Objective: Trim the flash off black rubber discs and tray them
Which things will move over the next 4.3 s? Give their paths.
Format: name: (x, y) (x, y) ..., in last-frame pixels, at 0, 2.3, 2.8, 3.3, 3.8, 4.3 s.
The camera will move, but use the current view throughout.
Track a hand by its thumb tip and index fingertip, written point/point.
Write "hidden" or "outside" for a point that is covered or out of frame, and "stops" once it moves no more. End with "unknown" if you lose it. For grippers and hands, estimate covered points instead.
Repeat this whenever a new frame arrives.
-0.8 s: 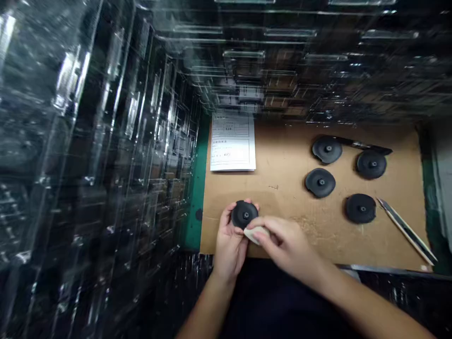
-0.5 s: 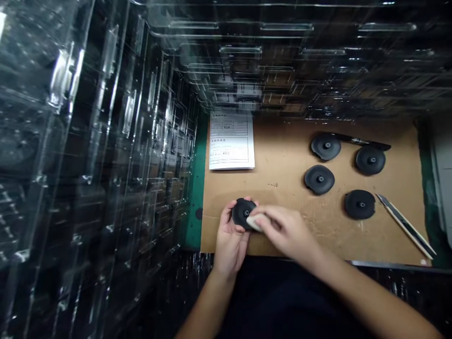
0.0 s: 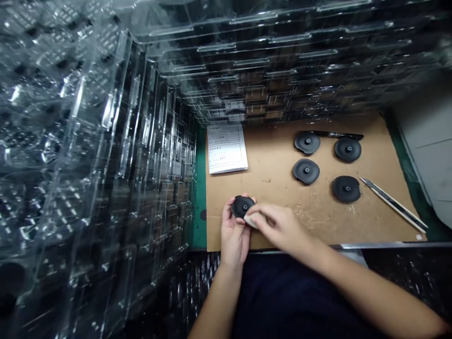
black rubber disc: (243, 207) (310, 311) (305, 306) (301, 302) (296, 298) (287, 288)
cream wedge-shaped sponge: (251, 219) (310, 245) (313, 244) (315, 243) (318, 241) outside
left hand: (243, 216)/(234, 199) outside/(298, 258) unknown
right hand: (256, 206)/(250, 207) (313, 244)/(301, 235) (338, 331)/(300, 309) outside/(306, 327) (320, 246)/(307, 231) outside

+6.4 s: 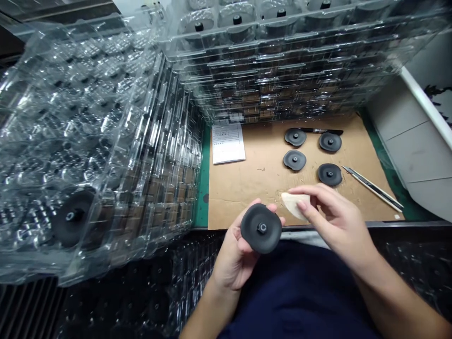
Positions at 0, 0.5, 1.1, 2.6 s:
black rubber disc: (261, 228) (261, 213) (260, 225) (291, 219)
cream wedge-shaped sponge: (295, 203) (244, 227) (263, 194) (265, 194)
left hand: (253, 243)/(258, 203) (257, 240)/(259, 196) (240, 237)/(258, 203) (280, 225)/(280, 216)
right hand: (293, 209)/(284, 200) (274, 243)/(253, 236) (269, 192)/(262, 189) (303, 224)/(294, 227)

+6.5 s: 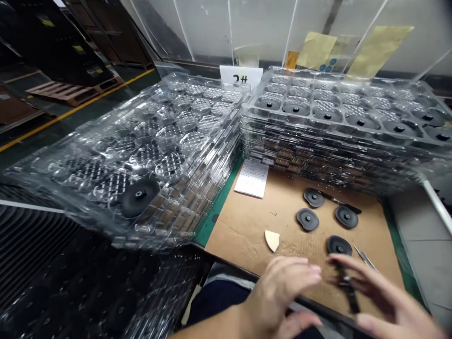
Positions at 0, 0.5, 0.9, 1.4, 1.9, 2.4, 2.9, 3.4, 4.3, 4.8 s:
black rubber disc: (347, 287) (284, 254) (252, 231) (252, 224) (252, 224) (253, 225) (253, 227) (269, 247) (288, 290) (290, 295)
cream wedge-shaped sponge: (272, 240) (272, 240) (273, 240) (273, 225) (259, 241) (254, 246) (255, 243) (273, 263) (274, 304) (282, 278)
left hand: (320, 338)/(323, 285) (284, 282)/(310, 266) (247, 231)/(248, 219) (249, 228)/(247, 217) (250, 229)/(248, 217) (250, 230)/(248, 217) (253, 232)/(249, 217) (270, 254)/(271, 233) (290, 317)/(290, 260) unknown
right hand: (351, 307)/(337, 263) (298, 269)/(277, 256) (274, 241)/(274, 231) (274, 223)/(269, 219) (262, 231)/(256, 230) (261, 234)/(254, 231) (262, 234)/(256, 231) (273, 258)/(263, 255) (303, 323)/(289, 301) (302, 297)/(282, 283)

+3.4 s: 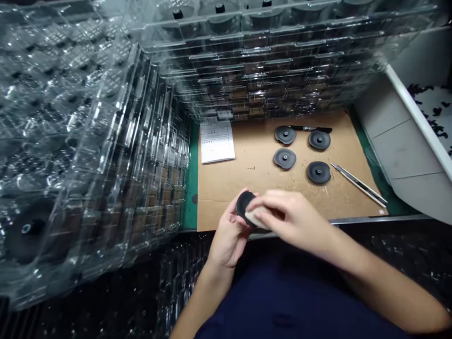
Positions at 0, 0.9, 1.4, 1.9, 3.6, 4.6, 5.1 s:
black rubber disc: (246, 206) (269, 242) (271, 246) (274, 250) (275, 249) (266, 224) (260, 227)
cream wedge-shaped sponge: (256, 218) (261, 258) (263, 232) (265, 209) hidden (298, 204) (267, 268)
left hand: (247, 213)/(247, 191) (272, 270)/(266, 210) unknown
right hand: (251, 216)/(241, 218) (288, 266)/(267, 257) (279, 247)/(257, 242) (284, 220)/(265, 216) (286, 236)/(266, 236) (297, 216)/(288, 196) (292, 290)/(266, 291)

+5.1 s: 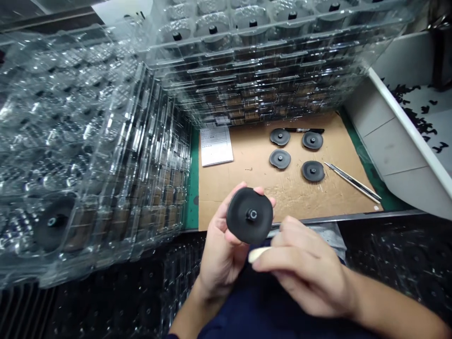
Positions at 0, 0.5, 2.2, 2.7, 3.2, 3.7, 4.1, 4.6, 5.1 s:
black rubber disc: (250, 216) (260, 206) hidden (246, 231) (253, 223) (258, 216) (261, 210) (251, 209) (240, 226)
cream wedge-shaped sponge: (258, 254) (245, 212) (227, 225) (273, 204) (278, 196) (283, 189) (289, 181) (242, 220) (264, 191)
right hand: (276, 268)/(254, 269) (280, 236)/(258, 218) (257, 221)/(237, 221) (277, 206)/(269, 201) (259, 219)/(240, 219) (283, 191)/(273, 186) (291, 188)/(282, 173) (264, 231)/(243, 221) (267, 189)/(256, 185)

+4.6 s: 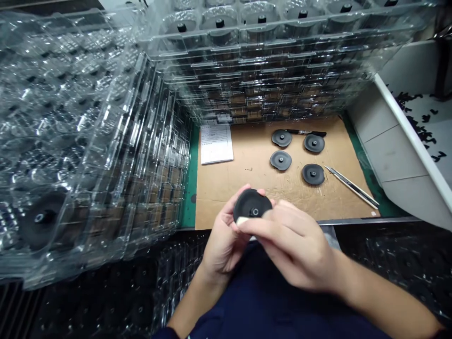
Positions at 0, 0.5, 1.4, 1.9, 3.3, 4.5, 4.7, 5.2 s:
black rubber disc: (253, 211) (240, 227) (259, 210) (266, 206) (284, 189) (295, 195) (297, 195) (298, 198)
cream wedge-shaped sponge: (244, 222) (265, 192) hidden hidden hidden hidden hidden hidden
silver utility knife: (352, 186) (352, 186) (352, 186) (352, 186) (324, 209) (333, 206) stops
left hand: (257, 215)/(251, 187) (223, 228)/(245, 204) (267, 227)/(231, 182) (276, 223)/(249, 181) (295, 202)/(281, 166) (303, 208)/(297, 173) (303, 209)/(302, 175) (304, 211)/(302, 178)
right hand: (266, 235)/(245, 223) (268, 190)/(257, 186) unknown

